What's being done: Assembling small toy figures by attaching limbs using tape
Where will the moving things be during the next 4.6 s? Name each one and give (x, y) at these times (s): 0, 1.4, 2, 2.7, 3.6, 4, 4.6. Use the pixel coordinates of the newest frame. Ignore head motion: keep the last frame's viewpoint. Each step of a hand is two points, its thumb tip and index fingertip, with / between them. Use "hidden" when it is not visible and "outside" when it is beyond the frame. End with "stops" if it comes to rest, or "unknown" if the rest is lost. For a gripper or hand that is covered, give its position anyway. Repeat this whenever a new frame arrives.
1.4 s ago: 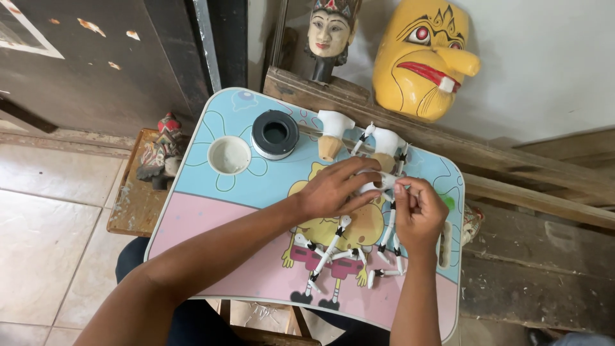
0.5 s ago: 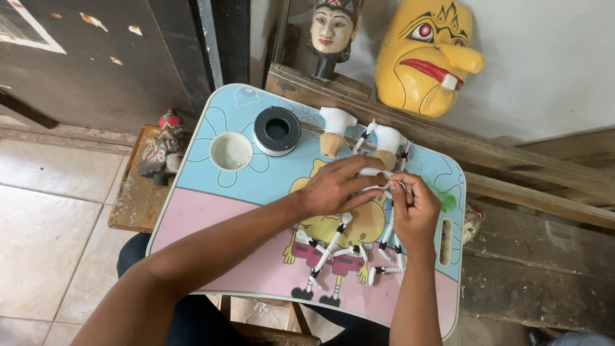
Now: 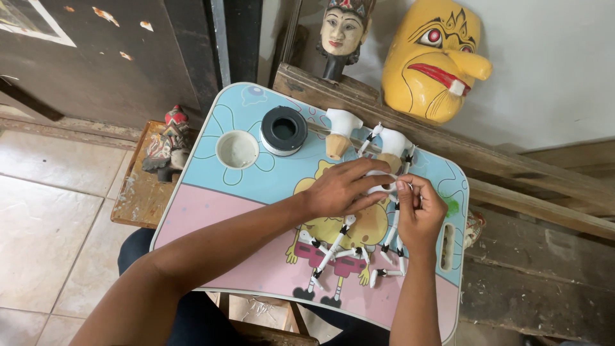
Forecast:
left hand: (385, 194)/(392, 182) (386, 194)/(391, 185) (385, 195)/(391, 184) (385, 195)/(390, 182) (384, 185)/(396, 167) (384, 177)/(393, 174) (379, 172)/(382, 170)
right hand: (401, 183)/(399, 179) (402, 183)/(398, 183) (417, 185)/(407, 182) (413, 182)/(404, 176) (399, 181)/(396, 175) (400, 180)/(400, 173) (418, 180)/(412, 188)

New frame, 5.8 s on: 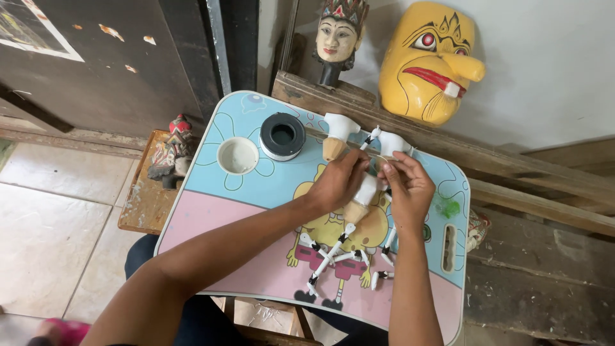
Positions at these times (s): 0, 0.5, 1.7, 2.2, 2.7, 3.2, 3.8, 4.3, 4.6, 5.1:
right hand: (386, 165)/(392, 155) (386, 165)/(388, 161) (378, 164)/(376, 163) (374, 164)/(371, 165) (373, 166)/(373, 165) (373, 167)/(376, 161) (379, 163)/(379, 163) (379, 163)/(379, 162) (376, 163)/(374, 161) (374, 164)/(373, 160)

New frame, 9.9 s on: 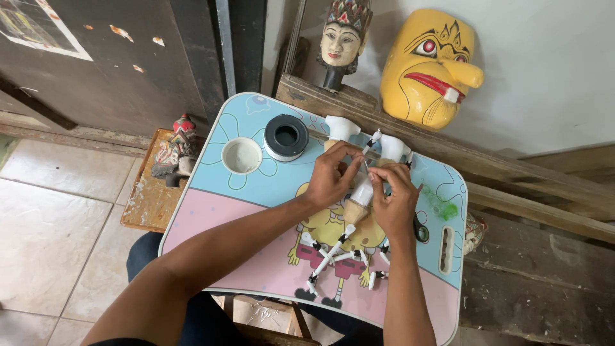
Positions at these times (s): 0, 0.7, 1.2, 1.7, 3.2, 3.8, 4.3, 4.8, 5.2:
white and tan wooden puppet torso: (359, 199) (359, 199) (359, 199) (360, 198) (364, 200) (357, 203) (355, 211) stops
thin white string: (366, 166) (373, 168) (374, 170) (382, 190) (381, 190) (391, 182) (400, 178) (394, 180) (388, 181)
left hand: (362, 156)/(363, 159) (364, 158)/(364, 159) (364, 159)/(364, 161) (362, 157)/(363, 160) (368, 169)/(371, 169) (379, 181)/(374, 177) (372, 186)/(393, 171) (380, 186)/(387, 182) (380, 187)/(386, 182)
right hand: (373, 171)/(369, 168) (398, 195)/(396, 182) (384, 197)/(388, 186) (389, 191)/(388, 188) (399, 179)/(404, 187) (428, 175)/(427, 182) (411, 174)/(409, 175) (409, 175)/(408, 175) (418, 174)/(414, 174)

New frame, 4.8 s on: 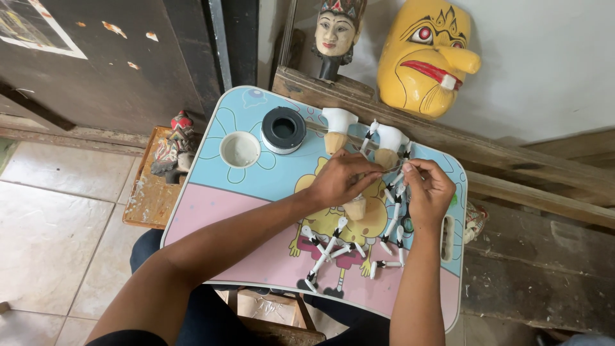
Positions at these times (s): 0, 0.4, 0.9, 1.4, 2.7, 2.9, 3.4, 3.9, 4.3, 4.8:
white jointed puppet arm with black bands: (393, 220) (393, 220) (393, 220) (391, 216) (371, 201) stops
right hand: (408, 164)/(407, 164) (417, 162)/(414, 163) (383, 173)/(384, 170) (407, 192)/(410, 184) (377, 182)/(387, 169) stops

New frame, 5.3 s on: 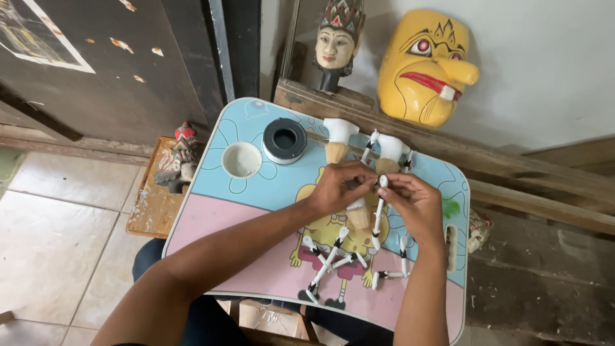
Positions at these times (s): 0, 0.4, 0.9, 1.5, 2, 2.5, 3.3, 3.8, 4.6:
right hand: (379, 192)/(387, 177) (377, 193)/(388, 178) (384, 184)/(385, 179) (384, 188)/(384, 183) (389, 187)/(384, 186) (393, 183)/(387, 185) (393, 177)/(390, 180) (384, 182)/(382, 185) (389, 177)/(383, 179)

